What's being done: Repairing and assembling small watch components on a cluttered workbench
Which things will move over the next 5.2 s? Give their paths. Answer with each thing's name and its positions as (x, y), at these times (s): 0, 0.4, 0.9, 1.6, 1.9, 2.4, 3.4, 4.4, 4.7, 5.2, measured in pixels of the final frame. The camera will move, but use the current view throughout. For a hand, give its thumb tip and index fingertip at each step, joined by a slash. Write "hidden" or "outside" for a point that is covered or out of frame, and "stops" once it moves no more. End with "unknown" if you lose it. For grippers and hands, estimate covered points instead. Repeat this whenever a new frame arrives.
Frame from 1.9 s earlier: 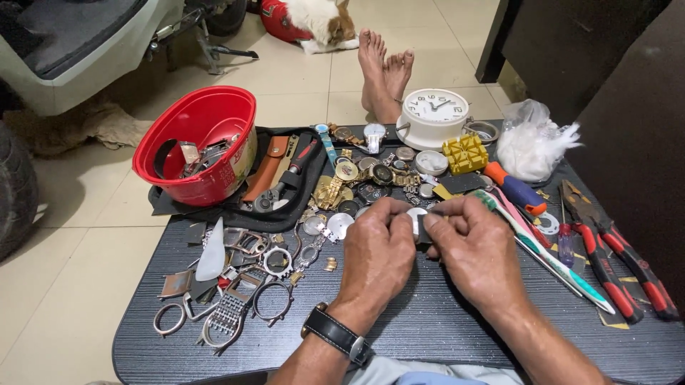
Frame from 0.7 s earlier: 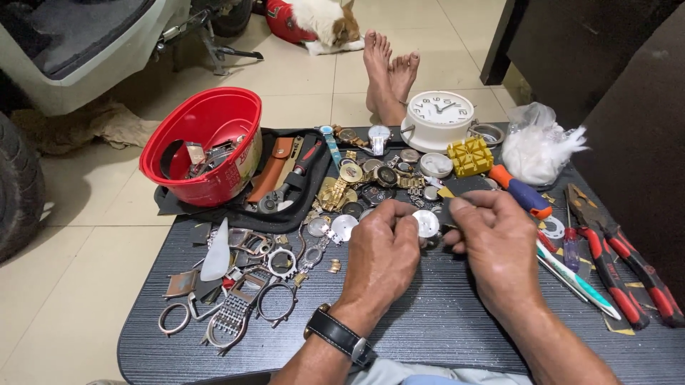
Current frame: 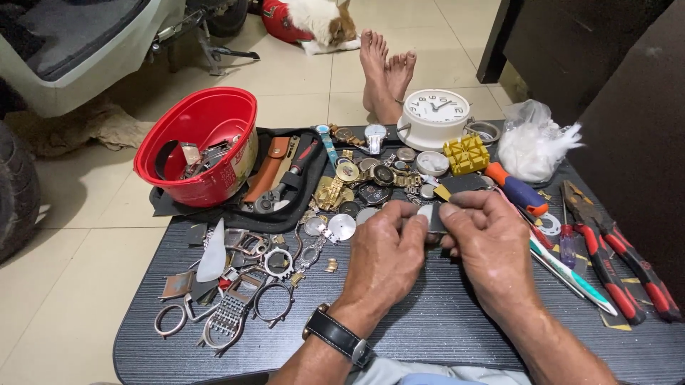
small dark sandpaper piece: (439, 218) (424, 230) (425, 231) (430, 222) (441, 212) (422, 229) (426, 229) (427, 225) stops
left hand: (413, 220)/(422, 215) (398, 216)/(414, 213) (401, 217)/(415, 216) (402, 221)/(415, 218) (402, 217)/(414, 214) (399, 215)/(410, 214) (402, 218)/(414, 215) stops
right hand: (448, 208)/(455, 200) (430, 220)/(437, 209) (428, 221)/(437, 210) (431, 216)/(440, 207) (449, 204)/(459, 196) (430, 222)/(441, 210) (430, 220)/(444, 206) (434, 220)/(444, 201) (435, 219)/(449, 200) (431, 218)/(443, 201)

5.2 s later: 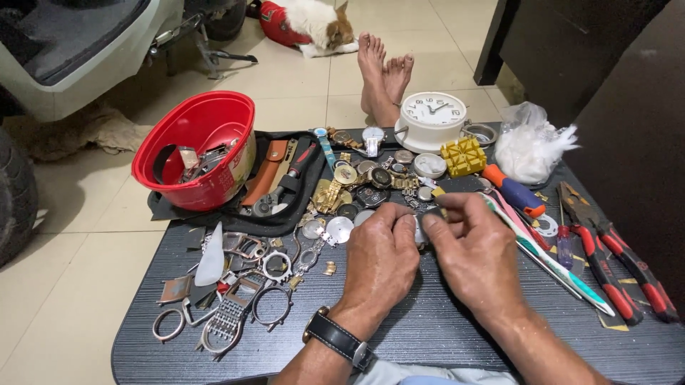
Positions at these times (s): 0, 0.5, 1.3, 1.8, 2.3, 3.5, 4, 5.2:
right hand: (431, 220)/(442, 202) (439, 218)/(452, 201) (432, 225)/(445, 210) (432, 225)/(444, 207) (437, 223)/(451, 205) (436, 222)/(449, 203) (441, 216)/(456, 201) (433, 224)/(449, 206)

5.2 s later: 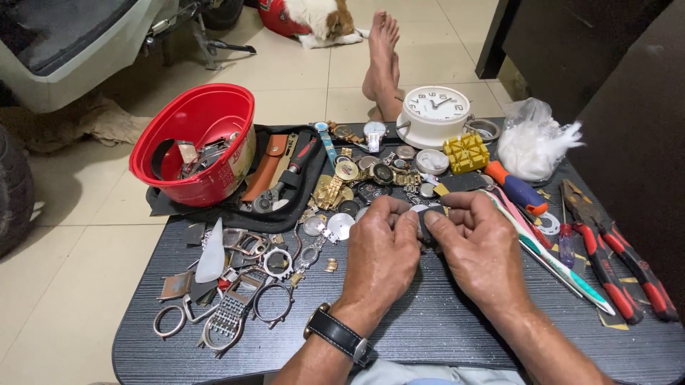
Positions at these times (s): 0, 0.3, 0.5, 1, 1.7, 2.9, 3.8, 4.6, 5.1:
round silver watch case back: (418, 218) (417, 218) (418, 217) (417, 218) (420, 221) (419, 219) (428, 208) (432, 191) hidden
small dark sandpaper piece: (425, 224) (429, 224) (429, 218) (430, 217) (431, 220) (428, 224) (437, 213) (438, 201) (436, 202)
left hand: (404, 217)/(408, 213) (412, 223)/(414, 209) (413, 225)/(415, 214) (409, 219)/(412, 212) (415, 223)/(421, 223) (410, 218)/(417, 218) (421, 206)/(422, 206) (423, 193)/(418, 197) (421, 191)/(416, 197)
right hand: (431, 219)/(448, 202) (435, 219)/(441, 201) (436, 216)/(439, 200) (432, 218)/(433, 206) (435, 222)/(440, 203) (429, 220)/(436, 202) (438, 212)/(442, 200) (440, 202)/(437, 187) (438, 198)/(439, 183)

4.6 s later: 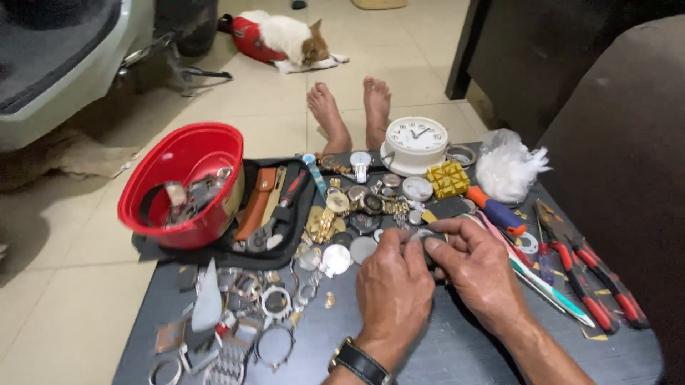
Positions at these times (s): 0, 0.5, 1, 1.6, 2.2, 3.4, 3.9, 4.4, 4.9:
round silver watch case back: (424, 240) hidden hidden hidden (409, 259) (412, 257) (407, 251) hidden hidden
small dark sandpaper piece: (431, 246) (429, 247) (431, 252) (430, 257) (423, 259) (426, 256) (419, 257) (423, 252) (416, 255)
left hand: (415, 243)/(412, 245) (413, 241)/(410, 245) (414, 245)/(412, 247) (417, 261)/(419, 264) (402, 258)/(403, 251) (398, 258)/(405, 248) (396, 253)/(402, 249) (407, 255)/(409, 256) (399, 243)/(402, 249)
right hand: (432, 248)/(430, 233) (431, 245)/(431, 229) (434, 251)/(432, 233) (435, 264)/(433, 252) (428, 262)/(428, 243) (432, 251)/(441, 230) (421, 252)/(431, 232) (423, 250)/(430, 231) (423, 251)/(420, 241)

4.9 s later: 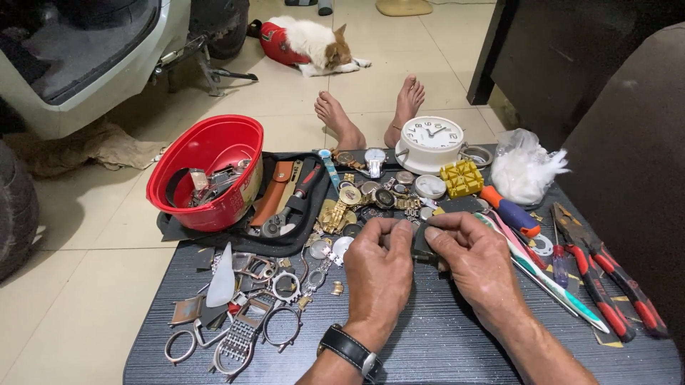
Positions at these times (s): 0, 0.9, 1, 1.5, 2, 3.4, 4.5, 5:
round silver watch case back: hidden (414, 232) (412, 233) (413, 242) (413, 248) (412, 243) (412, 244) (418, 251)
left hand: (407, 228)/(409, 234) (409, 236)/(412, 243) (408, 238)/(413, 243) (406, 237)/(411, 242) (399, 237)/(411, 242) stops

